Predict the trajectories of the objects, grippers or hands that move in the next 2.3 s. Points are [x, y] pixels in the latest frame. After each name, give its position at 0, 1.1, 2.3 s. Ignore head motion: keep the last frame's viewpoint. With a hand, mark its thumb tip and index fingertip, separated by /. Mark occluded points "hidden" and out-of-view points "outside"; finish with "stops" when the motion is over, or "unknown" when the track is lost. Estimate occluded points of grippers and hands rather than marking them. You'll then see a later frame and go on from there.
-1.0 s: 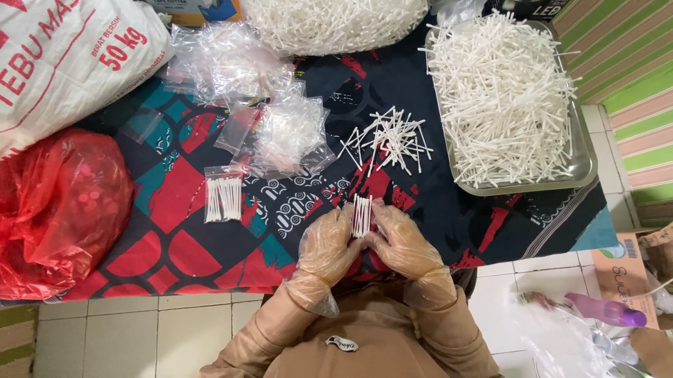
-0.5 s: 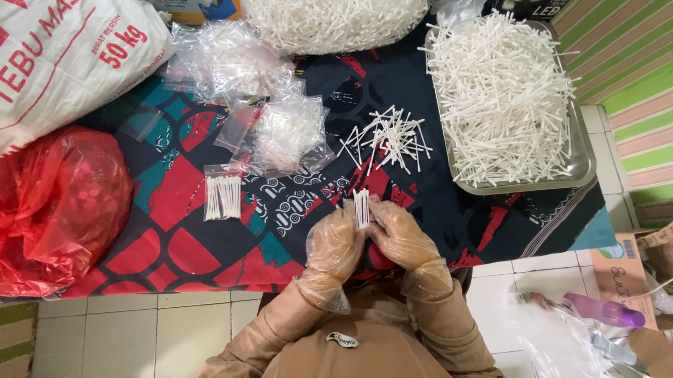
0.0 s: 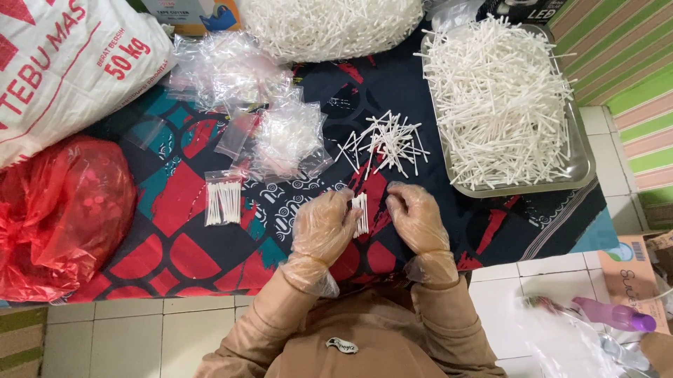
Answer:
left hand: [361, 213]/[352, 193] [353, 193]/[349, 192] [393, 175]/[401, 165]
right hand: [389, 201]/[387, 191] [363, 197]/[363, 193] [401, 177]/[404, 177]

